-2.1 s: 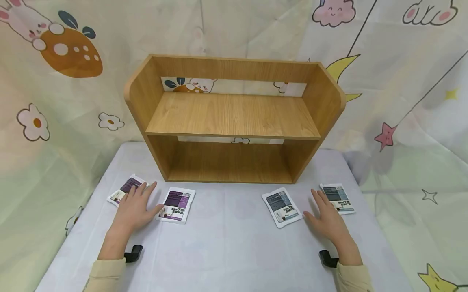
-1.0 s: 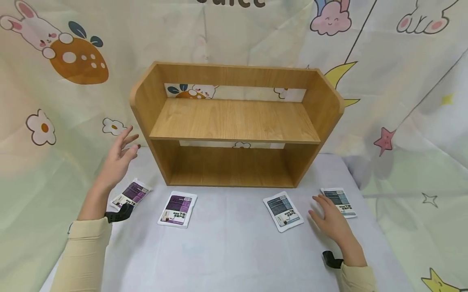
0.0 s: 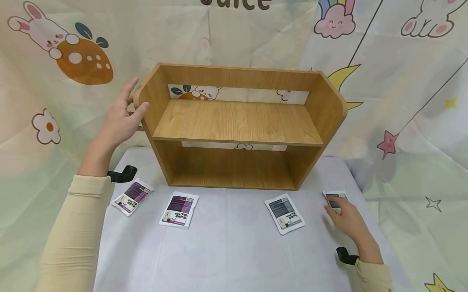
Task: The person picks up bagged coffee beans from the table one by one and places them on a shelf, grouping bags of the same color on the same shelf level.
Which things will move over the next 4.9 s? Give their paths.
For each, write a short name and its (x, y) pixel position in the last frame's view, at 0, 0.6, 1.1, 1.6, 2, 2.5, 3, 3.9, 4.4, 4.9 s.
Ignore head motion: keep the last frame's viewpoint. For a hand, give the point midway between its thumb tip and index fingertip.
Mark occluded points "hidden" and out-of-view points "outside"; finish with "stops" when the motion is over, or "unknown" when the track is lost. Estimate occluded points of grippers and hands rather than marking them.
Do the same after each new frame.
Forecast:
gray-blue and white coffee bag: (339, 204) (338, 206) (339, 205) (337, 205) (325, 200) (321, 198) (305, 186) (246, 132) (223, 116) (204, 111)
right hand: (330, 203) (343, 200) (342, 201) (336, 204) (325, 197) (319, 195) (303, 183) (245, 130) (221, 113) (203, 108)

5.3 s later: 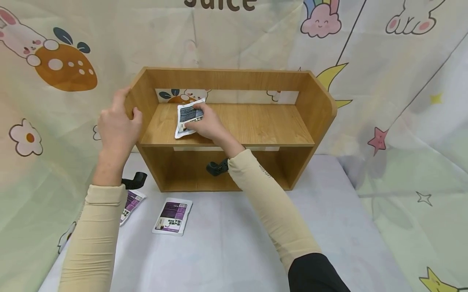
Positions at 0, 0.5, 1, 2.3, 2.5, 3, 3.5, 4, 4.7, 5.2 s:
gray-blue and white coffee bag: (277, 217) (277, 217) (277, 217) (277, 217) (277, 217) (277, 217) (277, 217) (279, 216) (277, 217) (272, 206)
right hand: (189, 114) (191, 118) (189, 119) (208, 129) (220, 140) (254, 170) (273, 196) (275, 206) (274, 211) (268, 198)

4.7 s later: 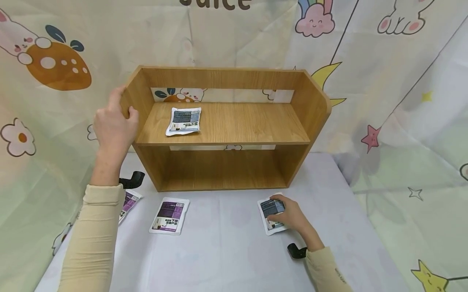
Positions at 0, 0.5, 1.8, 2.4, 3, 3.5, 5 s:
gray-blue and white coffee bag: (274, 214) (268, 201) (242, 121) (229, 113) (230, 115) (243, 113) (260, 117)
right hand: (271, 209) (265, 196) (239, 113) (227, 103) (229, 106) (242, 105) (259, 111)

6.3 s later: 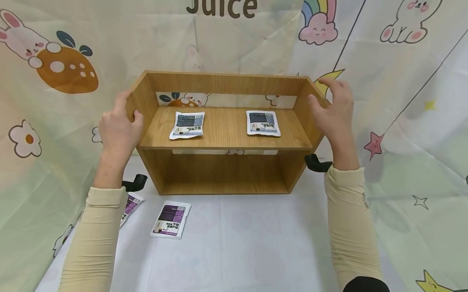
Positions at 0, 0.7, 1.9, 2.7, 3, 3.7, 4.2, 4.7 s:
purple and white coffee bag: (170, 220) (170, 220) (170, 220) (171, 219) (171, 219) (178, 213) (186, 198) (191, 183)
left hand: (132, 98) (131, 98) (138, 184) (168, 216) (171, 219) (179, 215) (187, 200) (193, 183)
right hand: (316, 86) (325, 105) stops

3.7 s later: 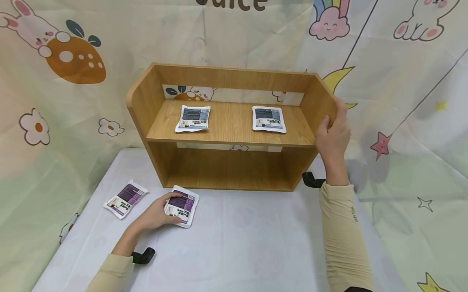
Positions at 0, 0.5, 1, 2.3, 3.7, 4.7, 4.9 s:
purple and white coffee bag: (181, 206) (189, 192) (195, 177) (197, 166) stops
left hand: (182, 208) (190, 194) (196, 178) (199, 166) (198, 169) (182, 194) (169, 194)

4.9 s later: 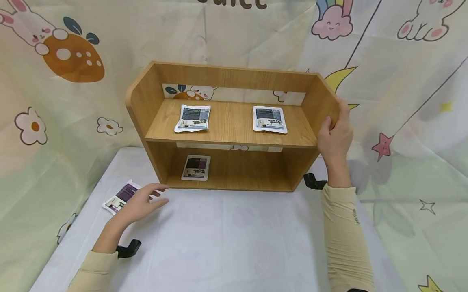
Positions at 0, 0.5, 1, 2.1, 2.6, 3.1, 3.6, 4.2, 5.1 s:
purple and white coffee bag: (124, 198) (124, 198) (126, 201) (132, 206) (151, 208) (178, 196) (204, 180) (234, 170) (253, 168)
left hand: (168, 195) (125, 190) (126, 196) (137, 203) (155, 204) (184, 193) (210, 179) (239, 168) (257, 165)

